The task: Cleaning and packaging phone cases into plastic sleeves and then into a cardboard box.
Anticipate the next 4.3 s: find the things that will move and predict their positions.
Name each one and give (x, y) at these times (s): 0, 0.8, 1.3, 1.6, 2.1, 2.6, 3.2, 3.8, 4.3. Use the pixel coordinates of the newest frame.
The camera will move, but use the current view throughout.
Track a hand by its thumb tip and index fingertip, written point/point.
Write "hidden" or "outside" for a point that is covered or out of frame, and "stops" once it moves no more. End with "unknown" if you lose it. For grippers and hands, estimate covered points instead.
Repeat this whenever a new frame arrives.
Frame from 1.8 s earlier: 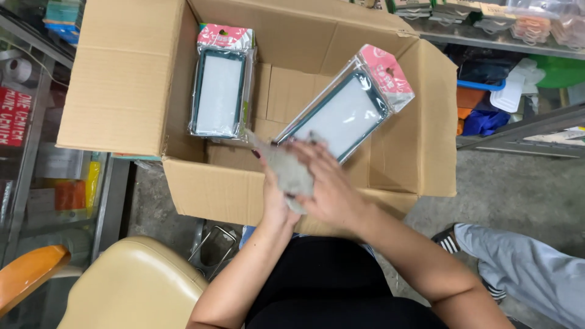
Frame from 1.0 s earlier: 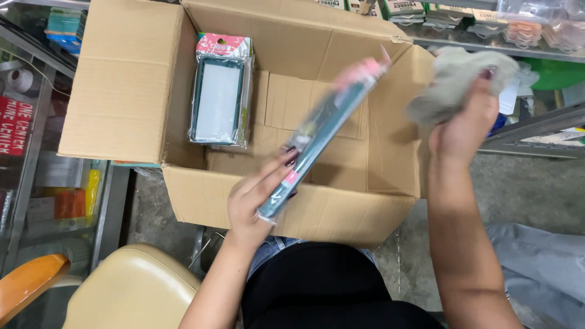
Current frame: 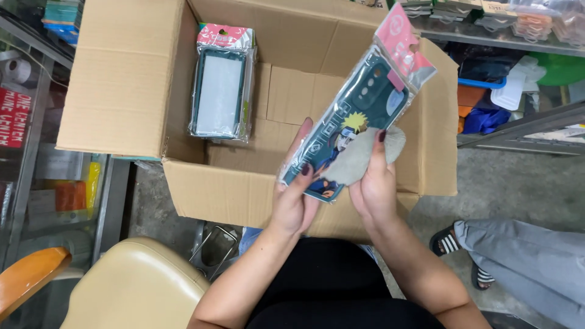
packaged teal cartoon phone case: (358, 110) (325, 127) (318, 148) (323, 154) (322, 101) (335, 124) (336, 101) (331, 108) (349, 92)
grey and pink cloth: (364, 155) (353, 100) (330, 113) (380, 80) (346, 107) (390, 99) (397, 83) (358, 69) (313, 95)
left hand: (313, 175)/(307, 124) (258, 154)/(301, 124) (297, 173)/(299, 137) (283, 183)/(291, 147) (293, 145)/(290, 114) (301, 161)/(305, 128) (279, 135)/(299, 109) (263, 140)/(297, 112) (274, 151)/(307, 125)
right hand: (382, 139)/(366, 124) (326, 135)/(335, 103) (327, 117)/(329, 99) (382, 66)/(383, 78) (336, 130)/(380, 78) (396, 85)/(395, 65) (409, 97)/(432, 71) (364, 104)/(377, 89) (321, 133)/(324, 128)

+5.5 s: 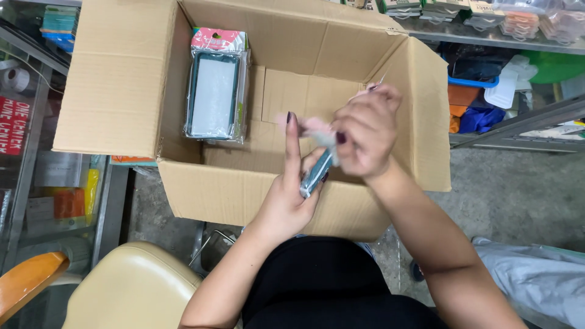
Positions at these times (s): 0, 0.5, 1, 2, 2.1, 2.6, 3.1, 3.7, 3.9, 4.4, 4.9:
packaged teal cartoon phone case: (324, 163) (303, 107) (313, 119) (268, 82) (256, 83) (215, 80) (214, 89) (197, 57) stops
grey and pink cloth: (318, 133) (410, 66) (352, 70) (338, 115) stops
left hand: (317, 178)/(287, 120) (272, 156)/(254, 111) (283, 156)/(277, 125) (289, 151)/(268, 105) (260, 143)/(246, 110) (232, 151)/(211, 127) (234, 149)/(211, 132) (265, 150)/(254, 121) (317, 122)/(317, 102) outside outside
right hand: (336, 129)/(339, 126) (431, 78)/(424, 75) (368, 82)/(373, 67) (289, 140)/(281, 113) (271, 132)/(264, 108) (226, 123)/(223, 109) (236, 111)/(237, 97) (323, 79)/(310, 74) (404, 33)/(395, 28) unknown

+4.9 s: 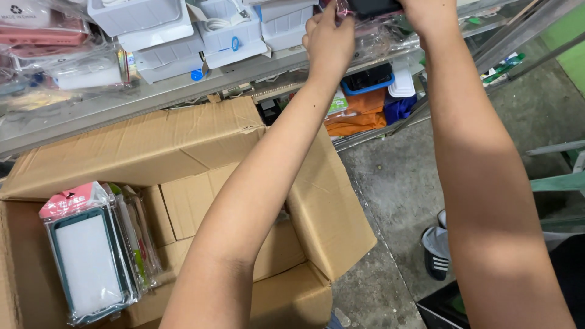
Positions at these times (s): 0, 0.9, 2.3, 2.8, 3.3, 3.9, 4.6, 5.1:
grey and pink cloth: (266, 240) (266, 240) (266, 240) (256, 193) (116, 269) outside outside outside
black phone case: (375, 5) (407, 15) (212, 220) (216, 213) (145, 226) (233, 262) (186, 277) (236, 227)
clear plastic sleeve with pink header: (347, 9) (372, 6) (75, 323) outside stops
white foam insert: hidden hidden (129, 268) outside stops
left hand: (350, 18)/outside (385, 13)/outside (202, 215)/(193, 197) (236, 218)/(194, 184) (124, 219)/(174, 197) (207, 263)/(223, 249) (145, 271)/(198, 234) (242, 250)/(259, 226)
right hand: outside outside (262, 184)/(255, 167) (271, 171)/(264, 154) (258, 156)/(247, 128) (237, 287)/(210, 289) (276, 289)/(262, 279) outside

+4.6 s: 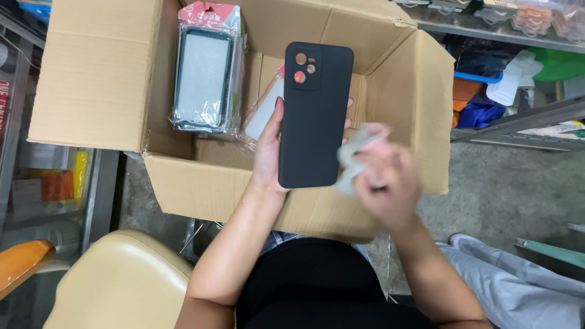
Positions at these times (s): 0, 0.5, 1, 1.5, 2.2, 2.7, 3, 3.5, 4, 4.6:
grey and pink cloth: (361, 155) (327, 177) (360, 140) (388, 147) (434, 113) (354, 115) (320, 172) (303, 199) (298, 205) (383, 186)
black phone case: (315, 115) (347, 109) (345, 150) (347, 173) (335, 159) (328, 150) (325, 143) (306, 130) (299, 119) (292, 118)
left hand: (277, 98)/(332, 88) (337, 135)/(358, 123) (340, 150)/(349, 132) (348, 178)/(361, 145) (311, 181)/(343, 130) (311, 160)/(330, 127) (292, 141)/(324, 137) (267, 117)/(321, 109) (260, 110)/(311, 95) (280, 123)/(284, 102)
right hand: (363, 175)/(364, 156) (314, 201)/(308, 184) (351, 152)/(355, 130) (385, 134)/(391, 97) (458, 90)/(479, 76) (348, 134)/(366, 98) (326, 178)/(320, 158) (317, 208)/(306, 189) (302, 215)/(297, 196) (359, 180)/(385, 171)

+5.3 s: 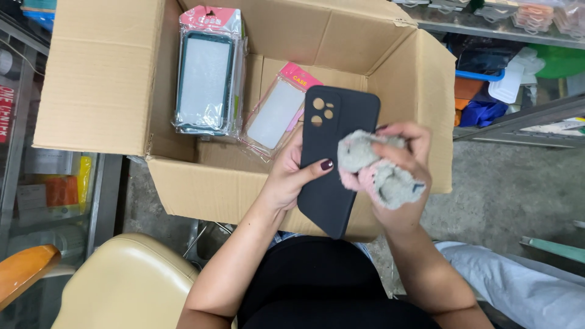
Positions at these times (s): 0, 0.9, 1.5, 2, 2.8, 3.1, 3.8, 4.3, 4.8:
grey and pink cloth: (377, 169) (420, 140) (381, 164) (389, 136) (318, 133) (297, 196) (315, 151) (310, 183) (315, 114)
black phone case: (334, 160) (353, 167) (335, 148) (332, 131) (324, 152) (307, 131) (309, 107) (297, 122) (322, 152)
left hand: (330, 165)/(327, 123) (343, 179)/(339, 150) (321, 167)/(334, 150) (322, 135)/(307, 104) (290, 129)/(324, 123) (274, 117)/(320, 114) (287, 98)/(313, 87) (257, 93)/(310, 79) (291, 122)/(327, 119)
right hand: (354, 167)/(372, 150) (391, 136)/(413, 115) (339, 151)/(358, 126) (397, 120)/(376, 107) (331, 143)/(318, 113) (300, 193)/(293, 177) (329, 156)/(315, 137) (319, 183)/(308, 164) (328, 122)/(321, 97)

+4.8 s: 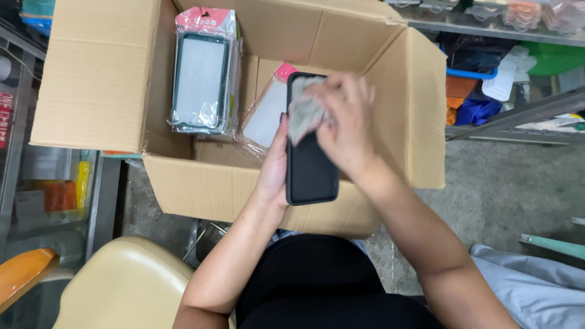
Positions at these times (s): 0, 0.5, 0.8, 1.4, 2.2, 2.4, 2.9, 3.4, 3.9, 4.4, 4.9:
grey and pink cloth: (306, 110) (312, 175) (346, 133) (343, 112) (369, 98) (332, 72) (293, 150) (407, 70) (319, 109) (324, 91) (344, 144)
black phone case: (313, 144) (284, 108) (241, 73) (280, 79) stops
clear plastic sleeve with pink header: (268, 111) (268, 111) (268, 111) (276, 100) (276, 118) (306, 141) (307, 135) (307, 129) stops
white foam insert: (266, 115) (266, 115) (266, 115) (267, 107) (286, 61) (294, 73) (311, 81) (316, 128) (313, 89) (326, 135) (304, 87)
left hand: (283, 119)/(319, 115) (248, 95)/(300, 83) (247, 71)/(246, 50) (296, 128)/(290, 101) (290, 66)/(294, 38) (297, 68)/(309, 44) (289, 66)/(333, 73) (315, 119)/(328, 107) (290, 84)/(322, 88) (301, 109)/(322, 101) (288, 84)/(301, 73)
right hand: (319, 117)/(311, 93) (321, 182)/(297, 170) (362, 134)/(352, 117) (354, 120)/(350, 105) (366, 105)/(377, 72) (334, 83)/(335, 45) (308, 148)/(288, 132) (415, 66)/(415, 40) (329, 106)/(314, 76) (327, 98)/(323, 72) (352, 154)/(339, 131)

